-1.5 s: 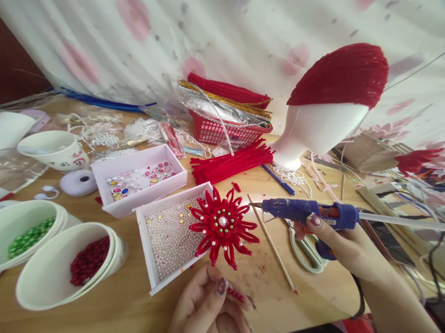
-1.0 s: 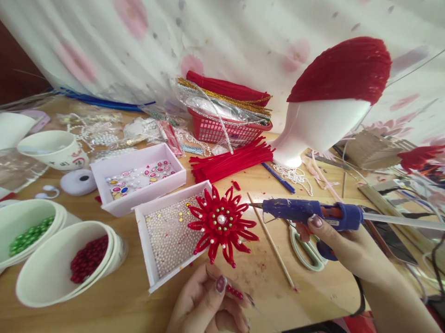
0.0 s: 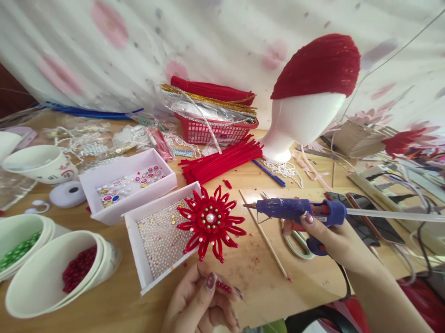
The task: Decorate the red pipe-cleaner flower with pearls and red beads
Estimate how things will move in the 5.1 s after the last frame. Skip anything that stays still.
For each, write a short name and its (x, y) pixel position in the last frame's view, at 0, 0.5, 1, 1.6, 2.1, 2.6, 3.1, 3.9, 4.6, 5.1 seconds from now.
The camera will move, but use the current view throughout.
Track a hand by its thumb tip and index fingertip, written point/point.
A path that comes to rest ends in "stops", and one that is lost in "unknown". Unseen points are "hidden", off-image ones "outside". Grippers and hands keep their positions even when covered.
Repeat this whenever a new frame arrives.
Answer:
blue hot glue gun: (307, 213) (313, 231) (311, 231) (321, 246) (317, 244) (321, 255) (322, 265) (343, 223) (327, 219) (327, 219)
thin wire with red beads: (225, 287) (224, 287) (223, 286) (225, 287) (225, 288) (225, 289) (224, 289) (224, 287) (225, 281) outside
left hand: (219, 276)/(214, 286) (218, 279)/(210, 278) (216, 278)/(211, 278) (224, 279)/(214, 282) (223, 279)/(214, 282) (226, 281)/(214, 285) (225, 280)/(212, 284) (228, 283)/(211, 282) (230, 286)/(215, 276) outside/(253, 332)
right hand: (297, 214)/(288, 235) (301, 229)/(298, 251) (294, 235)/(296, 249) (315, 250)/(286, 229) (308, 252)/(284, 229) (309, 266)/(306, 276) (307, 278)/(307, 276) (328, 214)/(318, 224) unknown

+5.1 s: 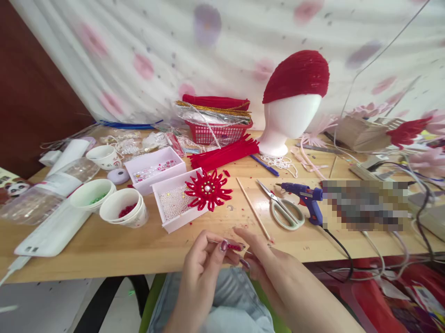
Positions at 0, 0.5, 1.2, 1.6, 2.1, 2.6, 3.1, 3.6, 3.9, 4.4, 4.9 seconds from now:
thin wire with red beads: (235, 247) (237, 240) (253, 236) (249, 239) (248, 240) (249, 245) (249, 250) (264, 237) (268, 232) (262, 231) (259, 233)
left hand: (230, 238)/(229, 248) (224, 230)/(230, 236) (239, 231)/(250, 232) (237, 236)/(245, 240) (235, 236)/(241, 239) (234, 240)/(243, 247) (233, 242)/(243, 254) (212, 243)/(217, 257) (215, 237)/(209, 231) (232, 240)/(230, 217) (246, 229)/(245, 218)
right hand: (251, 260)/(231, 232) (264, 252)/(244, 248) (271, 248)/(252, 241) (274, 253)/(249, 242) (273, 255)/(246, 239) (275, 261)/(242, 249) (279, 265)/(245, 255) (285, 251)/(258, 235) (288, 243)/(262, 231) (279, 239)/(261, 234) (271, 239)/(255, 239)

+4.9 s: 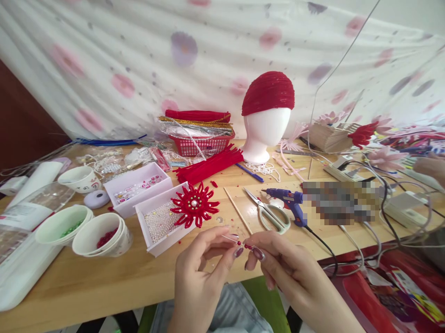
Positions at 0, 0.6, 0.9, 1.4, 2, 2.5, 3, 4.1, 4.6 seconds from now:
thin wire with red beads: (245, 245) (241, 248) (237, 246) (236, 241) (234, 233) (244, 208) (226, 187) (225, 189) (220, 184)
left hand: (233, 243)/(231, 232) (230, 247)/(234, 239) (223, 242)/(228, 239) (217, 238)/(220, 233) (218, 235)/(221, 227) (177, 202)/(172, 189) (181, 207)/(178, 192) (183, 211)/(183, 197) (184, 212)/(183, 199)
right hand: (258, 250)/(243, 252) (249, 252)/(241, 257) (251, 250)/(243, 256) (252, 241)/(243, 250) (251, 238)/(245, 243) (254, 215)/(248, 215) (233, 190)/(229, 191) (234, 192)/(229, 192) (228, 185)/(223, 187)

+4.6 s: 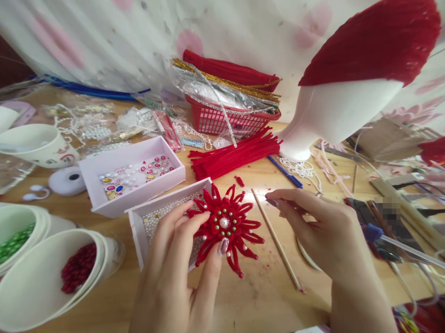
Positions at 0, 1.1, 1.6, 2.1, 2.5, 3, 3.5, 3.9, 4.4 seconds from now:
thin wire with red beads: (263, 195) (262, 196) (275, 225) (325, 331) (312, 308) (281, 212) (271, 209) (269, 211) (270, 218)
left hand: (209, 241)/(208, 216) (208, 243)/(209, 217) (214, 254)/(218, 223) (285, 322)/(309, 329) (277, 322)/(290, 302) (196, 244)/(190, 213) (201, 245)/(201, 224) stops
right hand: (278, 201)/(267, 201) (279, 201)/(268, 201) (310, 239)/(283, 236) outside (362, 324)/(338, 331) (301, 223)/(285, 218) (287, 219)/(274, 215) (288, 225)/(273, 218) (284, 231)/(273, 224)

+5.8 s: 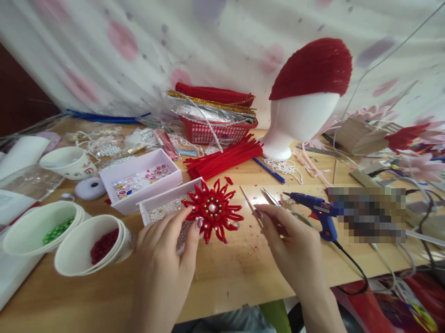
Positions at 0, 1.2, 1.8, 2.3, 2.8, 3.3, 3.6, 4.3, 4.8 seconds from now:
thin wire with red beads: (252, 206) (248, 206) (253, 225) (254, 270) (258, 271) (258, 264) (261, 248) (263, 207) (256, 202)
left hand: (195, 223)/(194, 210) (194, 226)/(193, 212) (188, 224)/(187, 209) (240, 270)/(255, 276) (232, 272)/(238, 280) (234, 263)/(238, 268) (196, 215)/(191, 206) (199, 209)/(188, 196) (203, 213)/(188, 201)
right hand: (262, 215)/(254, 212) (259, 214)/(251, 211) (267, 231)/(260, 228) (259, 276)/(257, 277) (280, 270)/(270, 275) (286, 268)/(272, 269) (288, 256)/(279, 258) (274, 213)/(269, 211) (265, 208)/(260, 208)

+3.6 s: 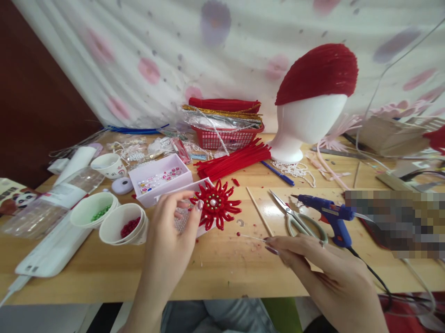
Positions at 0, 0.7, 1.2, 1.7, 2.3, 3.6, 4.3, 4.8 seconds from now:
red pipe-cleaner flower: (213, 203) (212, 204) (215, 206) (213, 205) (214, 205) (210, 203) (221, 223) (220, 221)
thin wire with red beads: (256, 239) (262, 205) (256, 200) (253, 199) (252, 199) (267, 207) (266, 205) (258, 206)
left hand: (199, 206)/(196, 199) (202, 201)/(194, 191) (206, 205)/(194, 196) (205, 207)/(194, 196) (204, 204)/(193, 195) (202, 202)/(188, 194) (210, 219)/(197, 212) (209, 219)/(197, 214)
right hand: (282, 247)/(272, 248) (273, 210)/(268, 209) (264, 205)/(260, 205) (262, 206)/(257, 205) (262, 206)/(257, 204) (273, 210)/(272, 211) (291, 227)/(268, 207) (283, 231)/(261, 209)

